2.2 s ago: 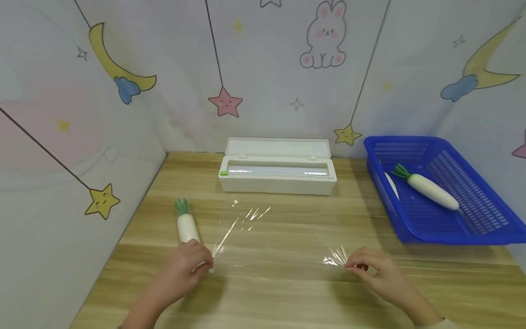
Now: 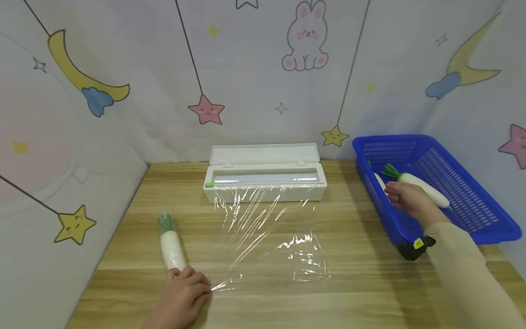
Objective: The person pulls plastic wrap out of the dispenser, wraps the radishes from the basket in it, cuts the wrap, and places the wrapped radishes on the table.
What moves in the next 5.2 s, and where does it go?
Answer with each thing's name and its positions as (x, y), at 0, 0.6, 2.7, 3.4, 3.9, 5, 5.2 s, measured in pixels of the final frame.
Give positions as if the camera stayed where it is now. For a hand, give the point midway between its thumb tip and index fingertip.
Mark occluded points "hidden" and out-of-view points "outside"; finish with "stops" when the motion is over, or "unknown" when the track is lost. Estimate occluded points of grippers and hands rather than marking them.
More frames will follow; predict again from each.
white radish with green leaves: (381, 184) (382, 185) hidden (265, 247) (260, 260) (266, 262) (266, 261)

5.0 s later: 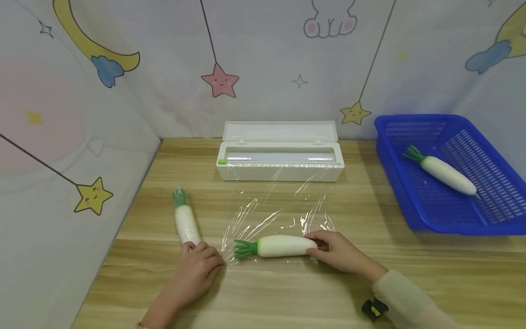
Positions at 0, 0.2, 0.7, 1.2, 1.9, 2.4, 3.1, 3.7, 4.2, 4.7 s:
white radish with green leaves: (280, 246) (281, 245) (281, 246) (281, 244) (279, 235) (279, 235) (279, 235) (279, 235) (279, 235) (278, 230)
clear plastic wrap sheet: (279, 216) (280, 215) (279, 216) (279, 215) (279, 215) (279, 213) (279, 205) stops
left hand: (219, 263) (219, 263) (219, 260) (218, 255) (218, 254) (216, 251) (215, 234) (219, 227) (221, 230) (237, 232)
right hand: (299, 243) (300, 244) (302, 246) (303, 244) (327, 260) (328, 250) (327, 229) (321, 221) (319, 227) (317, 228)

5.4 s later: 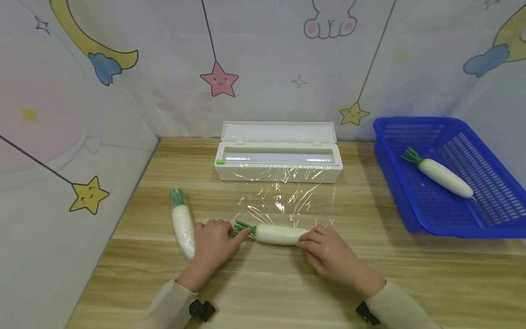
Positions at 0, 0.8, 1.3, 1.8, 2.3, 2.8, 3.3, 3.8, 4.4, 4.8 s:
white radish with green leaves: (278, 235) (277, 233) (277, 227) (277, 223) (277, 219) (275, 215) (276, 209) (275, 202) (276, 195) (276, 193)
clear plastic wrap sheet: (279, 207) (278, 203) (278, 202) (278, 199) (277, 196) (277, 194) (278, 190) (278, 187) stops
left hand: (237, 234) (258, 241) (258, 232) (258, 224) (259, 217) (259, 213) (259, 206) (258, 201) (258, 192) (256, 193)
right hand: (297, 246) (294, 238) (294, 232) (291, 226) (290, 221) (290, 214) (290, 209) (292, 203) (293, 195) (293, 194)

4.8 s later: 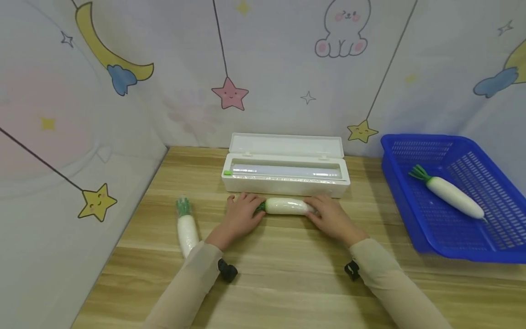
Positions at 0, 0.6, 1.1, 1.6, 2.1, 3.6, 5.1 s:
clear plastic wrap sheet: (285, 196) (284, 197) (281, 197) (265, 201) stops
small green slide cutter: (228, 173) (228, 173) (228, 173) (228, 173) (228, 175) (235, 175) (343, 180)
left hand: (262, 204) (262, 204) (246, 190) (227, 174) stops
right hand: (299, 206) (299, 205) (290, 199) (251, 181) (230, 174) (235, 175) (340, 179)

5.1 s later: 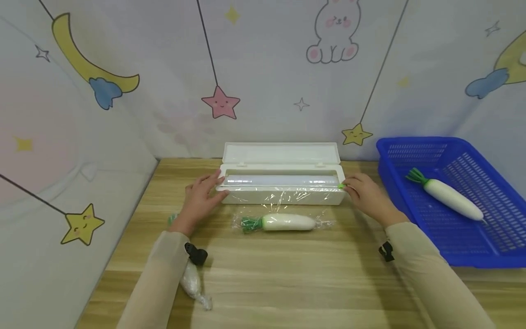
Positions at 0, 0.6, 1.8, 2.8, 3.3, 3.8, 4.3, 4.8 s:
clear plastic wrap sheet: (282, 211) (282, 211) (282, 208) (282, 215) (284, 221) (283, 225) stops
left hand: (223, 184) (217, 185) (227, 193) (222, 205) (220, 220) (223, 230) (226, 229) (220, 220)
right hand: (337, 186) (340, 185) (330, 190) (338, 209) (339, 223) (335, 230) stops

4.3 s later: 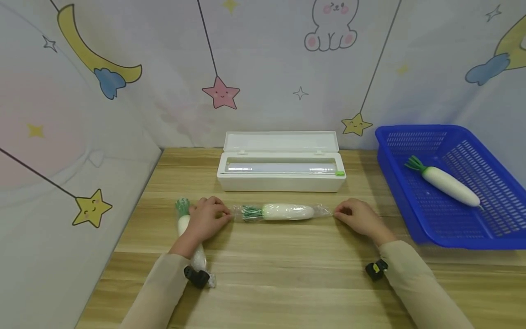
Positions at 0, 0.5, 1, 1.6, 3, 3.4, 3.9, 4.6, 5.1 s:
white radish with green leaves: (280, 212) (280, 212) (280, 212) (281, 213) (287, 214) (284, 221) (286, 224) (261, 245) (222, 240)
clear plastic wrap sheet: (282, 212) (281, 214) (281, 214) (281, 213) (287, 214) (284, 221) (286, 224) (261, 246) (222, 240)
left hand: (227, 215) (222, 207) (239, 208) (238, 217) (233, 211) (230, 215) (231, 220) (215, 219) (196, 199)
right hand: (329, 213) (331, 215) (316, 207) (313, 213) (328, 224) (328, 230) (333, 232) (298, 264) (242, 273)

